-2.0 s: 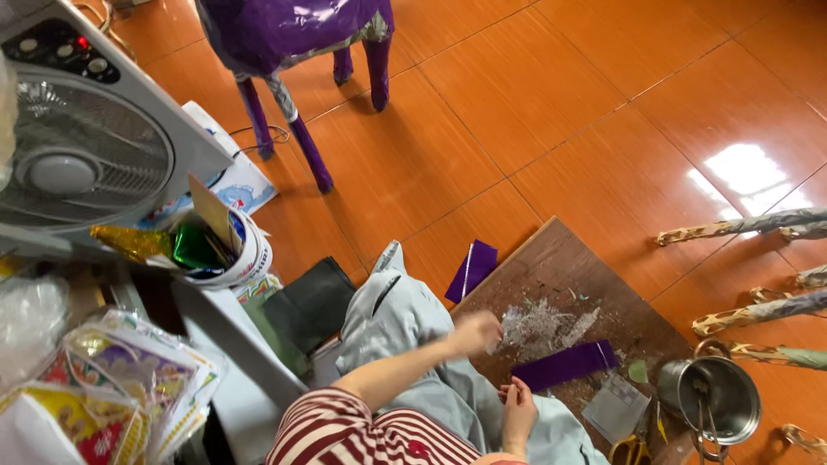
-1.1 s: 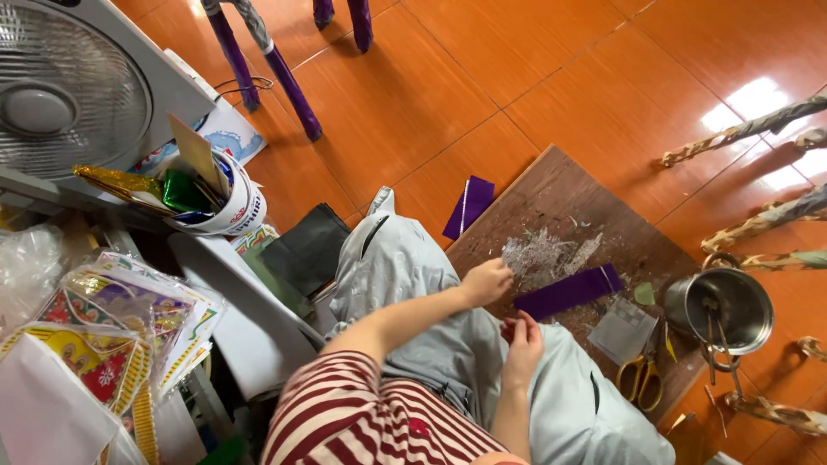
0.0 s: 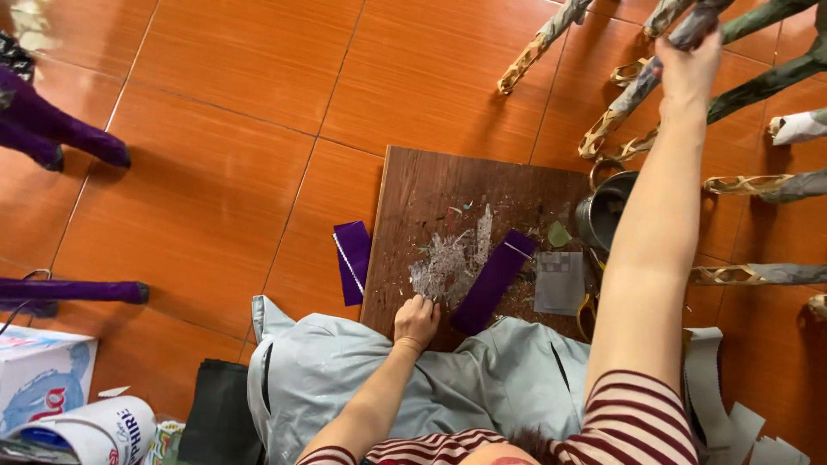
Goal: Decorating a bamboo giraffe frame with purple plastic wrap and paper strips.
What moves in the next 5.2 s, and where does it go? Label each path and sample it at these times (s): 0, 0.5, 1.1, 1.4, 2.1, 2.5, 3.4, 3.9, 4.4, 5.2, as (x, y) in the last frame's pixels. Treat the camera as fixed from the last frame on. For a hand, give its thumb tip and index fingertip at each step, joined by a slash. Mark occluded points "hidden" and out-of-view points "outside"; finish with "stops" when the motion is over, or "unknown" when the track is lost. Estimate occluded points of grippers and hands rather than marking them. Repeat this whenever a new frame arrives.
bamboo giraffe frame partly covered in green and grey paper: (678, 32) (597, 44) (396, 313) (444, 236) (426, 220) (426, 214) (422, 205) (416, 204) (410, 188) (405, 192)
left hand: (439, 304)/(429, 312) (445, 303)/(437, 308) (379, 263)/(341, 236) (365, 258)/(349, 251) (367, 258)/(349, 250) (368, 252)/(351, 244) (364, 250)/(347, 242) stops
right hand: (660, 42)/(715, 10) (558, 50)/(582, 23) (354, 238)/(377, 203) (391, 297)/(390, 265) (503, 292)/(505, 280) (513, 299)/(518, 280) (521, 285)/(536, 276) (520, 282)/(539, 270) stops

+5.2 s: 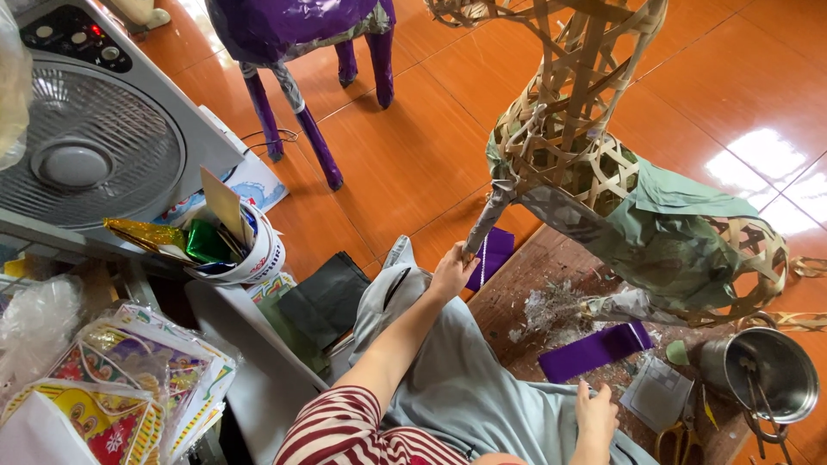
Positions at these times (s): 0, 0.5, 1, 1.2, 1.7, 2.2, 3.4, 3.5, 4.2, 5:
bamboo giraffe frame partly covered in green and grey paper: (636, 213) (637, 213) (641, 212) (639, 215) (632, 231) (594, 236) (609, 269) (610, 267) (598, 266) (569, 241)
left hand: (479, 258)/(468, 247) (479, 259)/(469, 245) (479, 259)/(469, 245) (478, 259)/(468, 244) (474, 269)/(467, 254) (475, 261)/(470, 241) (468, 252)/(464, 235) (469, 250)/(465, 233) (469, 246)/(464, 223) (450, 286)/(443, 275)
right hand: (582, 381)/(607, 383) (583, 381)/(607, 383) (582, 381)/(606, 384) (580, 381)/(603, 383) (579, 379)/(591, 375) (595, 305)/(636, 292) (574, 331)/(604, 329) (576, 334)/(600, 330) (567, 330)/(582, 325) (652, 318)/(671, 304)

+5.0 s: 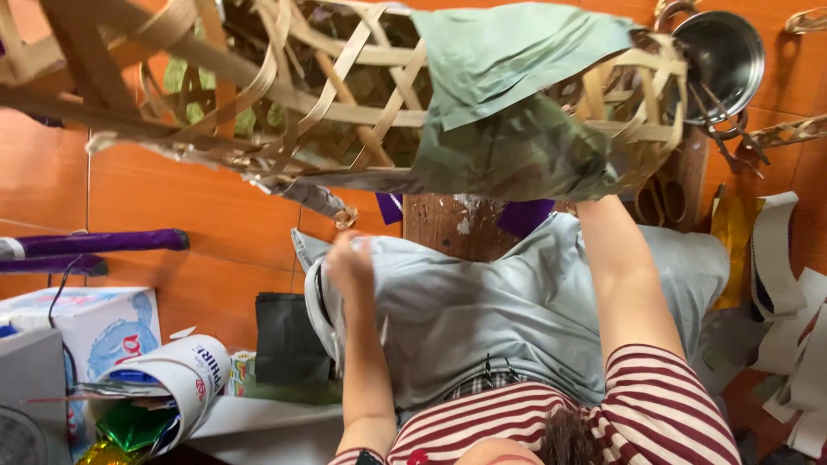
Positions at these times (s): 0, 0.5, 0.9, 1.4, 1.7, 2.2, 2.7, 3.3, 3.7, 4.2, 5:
bamboo giraffe frame partly covered in green and grey paper: (433, 110) (422, 102) (423, 116) (456, 81) (460, 53) (539, 78) (491, 88) (488, 89) (476, 88) (531, 51) (433, 18)
left hand: (368, 240)/(356, 234) (536, 175)/(533, 146) (517, 162)/(535, 162) (539, 175)/(547, 145) (506, 177)/(496, 131) (346, 164)/(326, 154) (364, 167)/(345, 154) (367, 164)/(348, 151) (368, 163)/(341, 149) (341, 163)/(323, 145) (429, 112)/(423, 97)
right hand: (560, 123)/(569, 94) (704, 128)/(723, 96) (679, 148)/(692, 122) (542, 87)/(544, 67) (561, 110)/(561, 97) (553, 146)/(562, 115) (502, 152)/(529, 124) (520, 144)/(540, 127) (513, 156)/(546, 121) (512, 139)/(525, 120) (492, 115)/(479, 109)

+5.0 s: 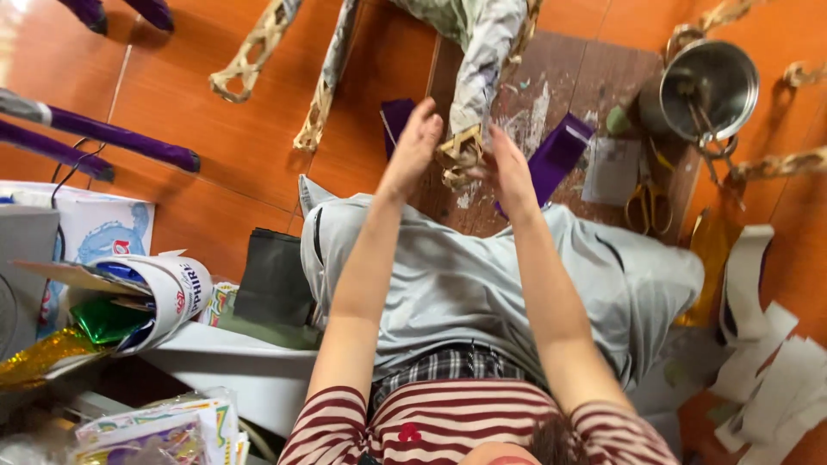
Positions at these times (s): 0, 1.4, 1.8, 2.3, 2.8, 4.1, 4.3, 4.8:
bamboo giraffe frame partly covered in green and grey paper: (459, 26) (387, 36) stops
black paper sheet: (275, 279) (275, 279) (275, 279) (275, 279) (275, 279) (291, 275) (302, 287) (305, 292)
left hand: (437, 118)/(434, 101) (441, 335)/(452, 326) (323, 275)/(326, 273) (297, 278)/(283, 273) (293, 282)/(292, 278) (305, 275)/(303, 284) (323, 283)/(327, 289) (283, 285)/(283, 282)
right hand: (499, 135)/(487, 126) (473, 210)/(465, 207) (438, 268)/(430, 267) (401, 340)/(386, 338) (391, 299)/(378, 296) (325, 332)/(311, 323) (334, 321)/(337, 318) (358, 315)/(351, 305)

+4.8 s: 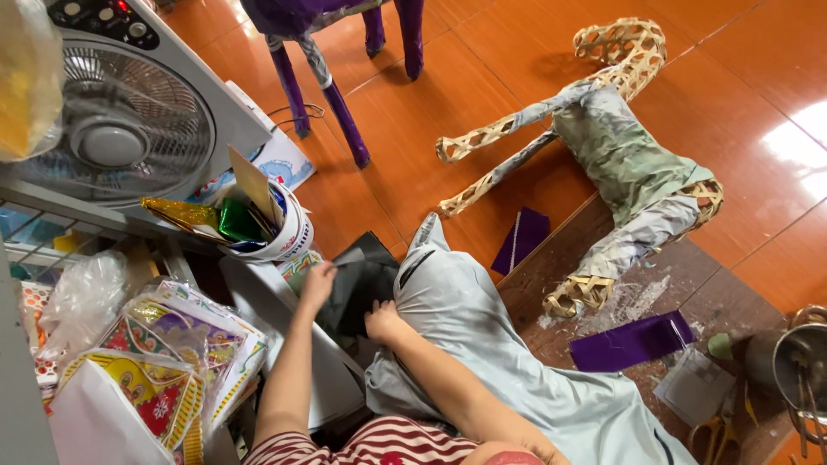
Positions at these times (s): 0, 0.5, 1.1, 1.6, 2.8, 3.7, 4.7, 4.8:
black paper sheet: (351, 282) (398, 247) (538, 275) (581, 282) (601, 270) (660, 263) (659, 236) (655, 238)
left hand: (337, 265)/(337, 263) (349, 226)/(356, 213) (465, 256)/(476, 258) (481, 270)/(492, 265) (495, 255)/(508, 261) (521, 241)/(532, 247) (528, 251)/(530, 245) (539, 262)/(533, 245)
right hand: (375, 330)/(373, 318) (387, 302)/(379, 286) (535, 307)/(516, 305) (546, 308)/(546, 304) (550, 297)/(551, 293) (553, 274)/(569, 264) (575, 259)/(581, 257) (578, 251)/(582, 251)

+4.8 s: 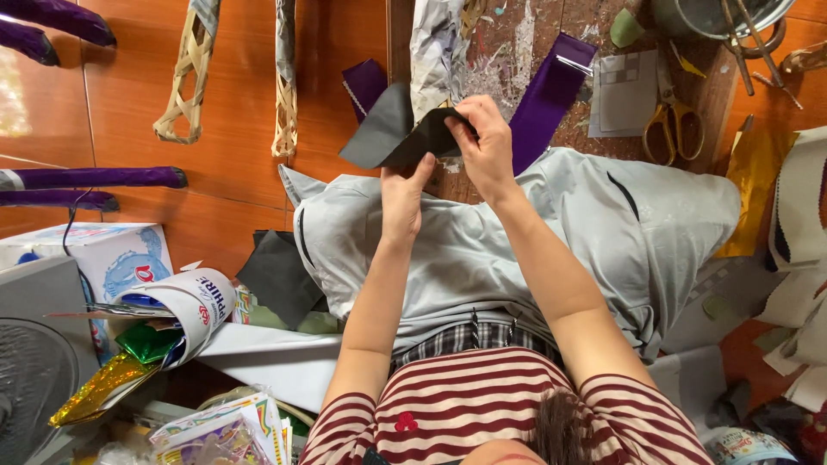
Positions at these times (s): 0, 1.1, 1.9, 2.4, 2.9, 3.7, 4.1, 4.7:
bamboo giraffe frame partly covered in green and grey paper: (437, 45) (435, 31) outside outside outside (429, 60) (436, 44) outside
black paper sheet: (407, 132) (427, 131) (438, 159) (442, 167) (430, 157) (421, 154) (421, 155) (433, 127)
left hand: (431, 157)/(419, 139) (429, 110)/(394, 81) (438, 124)/(412, 77) (441, 132)/(420, 97) (441, 125)/(424, 100) (425, 106)/(436, 99) (414, 105)/(429, 98) (421, 82)/(455, 108)
right hand: (449, 119)/(453, 114) (434, 101)/(448, 101) (482, 113)/(480, 117) (416, 203)/(402, 180) (457, 139)/(430, 135) (431, 92)/(450, 62) (411, 76)/(470, 27) (494, 23)/outside

